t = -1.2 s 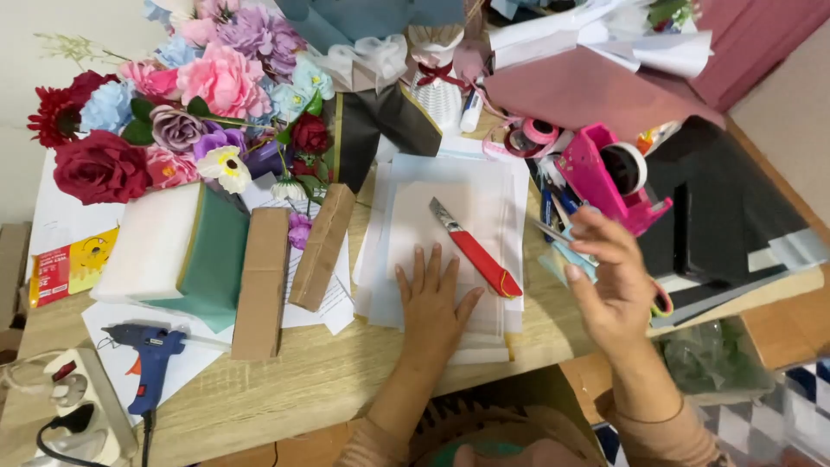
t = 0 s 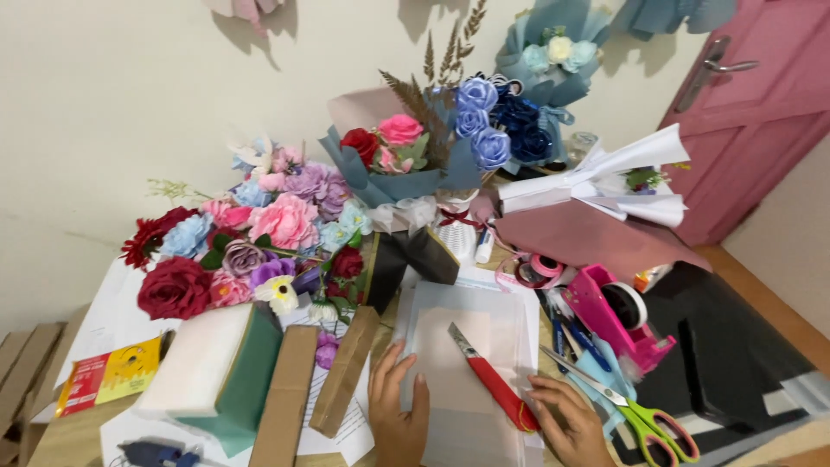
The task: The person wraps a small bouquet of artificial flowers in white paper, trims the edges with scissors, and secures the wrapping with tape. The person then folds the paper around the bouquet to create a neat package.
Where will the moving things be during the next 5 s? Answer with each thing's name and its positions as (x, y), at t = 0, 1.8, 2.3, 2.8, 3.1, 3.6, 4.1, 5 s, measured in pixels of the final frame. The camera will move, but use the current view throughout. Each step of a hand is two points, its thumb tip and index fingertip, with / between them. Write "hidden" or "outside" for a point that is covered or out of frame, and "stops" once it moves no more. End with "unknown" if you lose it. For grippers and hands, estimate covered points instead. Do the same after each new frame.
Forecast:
white paper-wrapped bouquet: (590, 185) (624, 185) (627, 178) (695, 158) (655, 286) (581, 376) (552, 375) (532, 364)
left hand: (418, 374)/(415, 355) (543, 216)/(540, 190) (545, 219)/(540, 189) (593, 257)/(574, 222) (572, 425)/(567, 378) outside/(512, 419) outside/(505, 418) outside/(513, 441)

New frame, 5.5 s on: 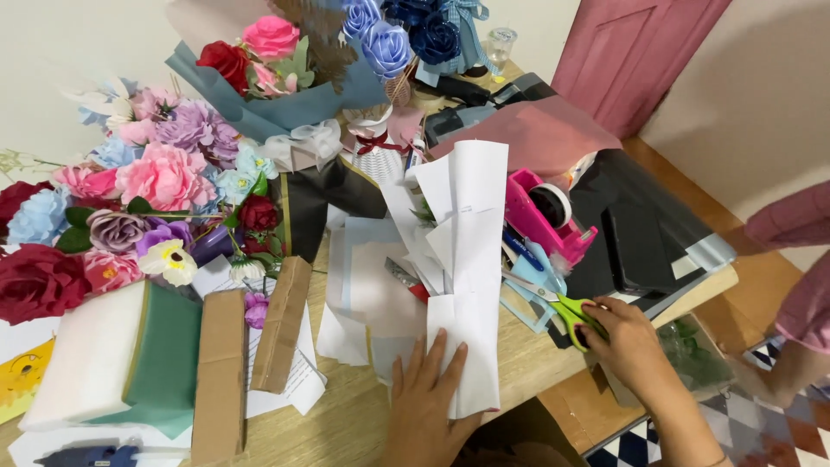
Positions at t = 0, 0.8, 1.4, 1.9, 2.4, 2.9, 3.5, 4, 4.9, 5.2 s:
white paper-wrapped bouquet: (460, 270) (463, 260) (460, 253) (460, 252) (458, 253) (483, 265) (484, 264) (493, 257) (482, 268) (478, 268)
green-handled scissors: (560, 304) (586, 396) (547, 385) (543, 384) (544, 381) (569, 364) (549, 309) hidden hidden hidden
white printed paper sheet: hidden hidden hidden hidden hidden (470, 364) (451, 360) (443, 360) (373, 382) (344, 402)
left hand: (490, 410)/(463, 345) (465, 374)/(470, 343) (520, 395)/(514, 355) (517, 397)/(514, 356) (517, 401)/(514, 360) (454, 390)/(445, 361) (436, 386)/(411, 353) (418, 388)/(396, 353) (345, 417)/(337, 406) (321, 439)/(316, 416)
right hand: (581, 329)/(584, 305) (613, 453)/(625, 413) (557, 430)/(578, 410) (559, 429)/(574, 413) (558, 430)/(572, 411) (577, 405)/(582, 397) (567, 326)/(577, 302) (528, 327)/(552, 268) (502, 330)/(511, 289) (505, 331)/(535, 279)

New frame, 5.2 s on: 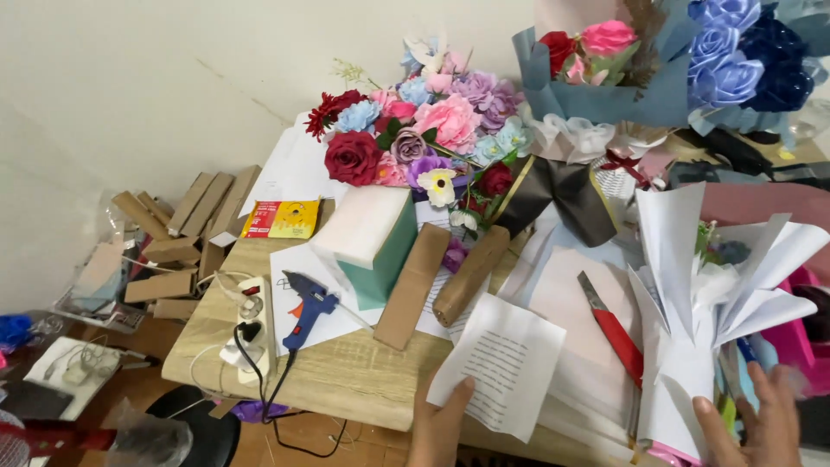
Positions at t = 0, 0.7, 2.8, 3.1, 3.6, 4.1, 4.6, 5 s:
white paper-wrapped bouquet: (685, 324) (685, 324) (685, 324) (687, 326) (676, 323) (655, 307) stops
green-handled scissors: hidden hidden (723, 413) (718, 412) (765, 444) outside outside outside
white printed paper sheet: (498, 363) (594, 388) hidden hidden hidden hidden hidden hidden
left hand: (471, 378)/(466, 360) (550, 407)/(560, 398) unknown
right hand: (697, 399)/(760, 370) (581, 389)/(584, 346) (755, 440)/(747, 429) (699, 433)/(743, 442) outside outside outside outside

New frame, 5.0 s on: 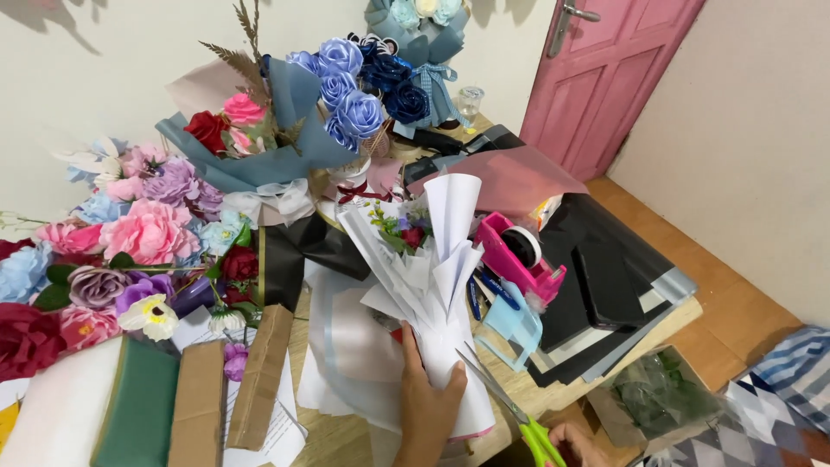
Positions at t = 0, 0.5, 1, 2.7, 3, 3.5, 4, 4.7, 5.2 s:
white paper-wrapped bouquet: (431, 305) (433, 306) (437, 305) (460, 306) (458, 308) (458, 316) (464, 318) (459, 322) (455, 319)
green-handled scissors: (524, 420) (501, 403) (495, 393) (501, 392) (497, 395) (497, 387) (502, 389) (504, 399) (506, 412)
left hand: (457, 364)/(401, 321) (467, 382)/(412, 325) (478, 386)/(420, 327) (482, 388)/(435, 326) (486, 393)/(437, 330) (489, 400)/(437, 334) (476, 392)/(430, 335) (473, 371)/(432, 335) (470, 365)/(429, 335)
right hand: (537, 450)/(551, 448) (506, 442)/(524, 431) (497, 440)/(520, 420) (510, 435)/(516, 425) (501, 441)/(517, 425) (508, 426)/(517, 412) (508, 434)/(523, 415) (513, 455)/(523, 421) (512, 463)/(523, 451)

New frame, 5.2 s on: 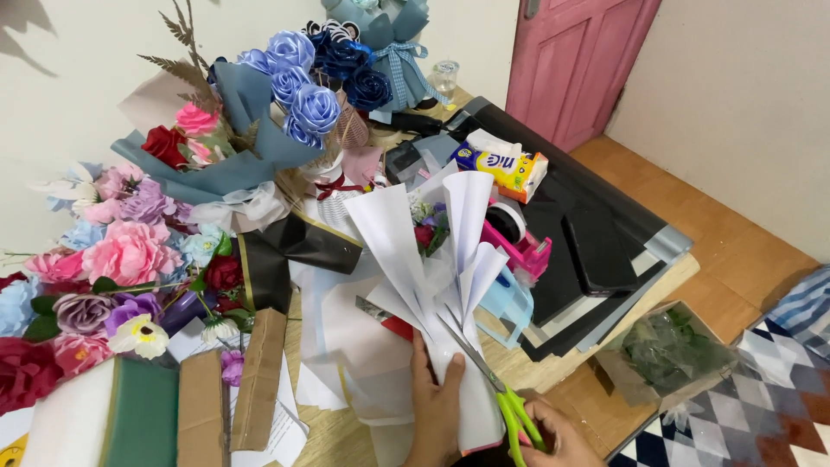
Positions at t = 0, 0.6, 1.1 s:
white paper-wrapped bouquet: (441, 309) (433, 303) (402, 296)
green-handled scissors: (503, 393) (487, 389) (561, 349)
left hand: (457, 354)/(416, 327) (449, 363)/(411, 337) (421, 360)/(390, 343)
right hand: (513, 443)/(523, 430) (503, 433)/(518, 433) (570, 390)/(579, 391)

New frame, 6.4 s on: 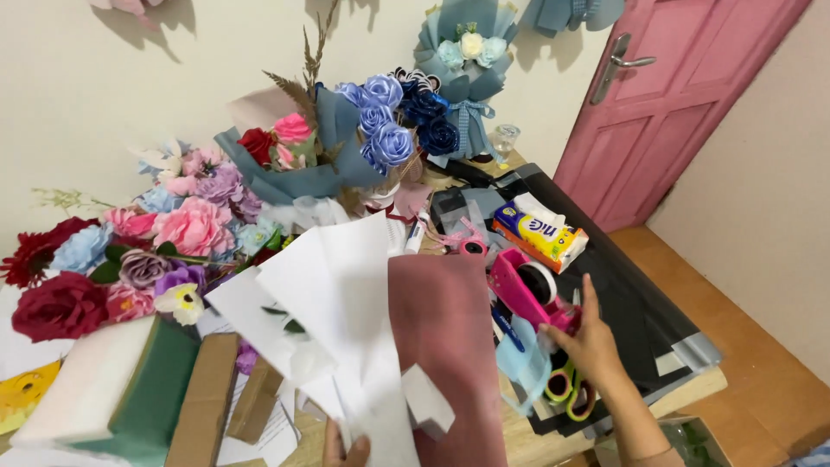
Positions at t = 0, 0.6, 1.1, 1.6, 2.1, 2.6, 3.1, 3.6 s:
white paper-wrapped bouquet: (340, 348) (346, 346) (331, 346) (360, 327) (387, 333) (334, 346) (331, 345) (340, 352)
pink tape dispenser: (532, 293) (483, 270) (449, 285) stops
small printed paper scrap: (427, 400) (427, 400) (427, 400) (427, 400) (421, 403) (415, 407) (486, 460) (530, 434)
light blue paper offcut: (523, 363) (489, 342) (441, 352) stops
left hand: (362, 439)/(341, 404) (369, 418)/(345, 394) (377, 444)/(355, 433) (387, 417)/(373, 403) (406, 410)/(384, 369) (376, 426)/(360, 385) (366, 429)/(361, 392) (368, 420)/(345, 386)
right hand: (543, 329)/(588, 275) (506, 300)/(552, 266) (446, 327)/(486, 281) (482, 305)/(496, 272) (444, 389)/(445, 338) (391, 435)/(391, 374) (440, 424)/(446, 429) (511, 393)/(500, 389)

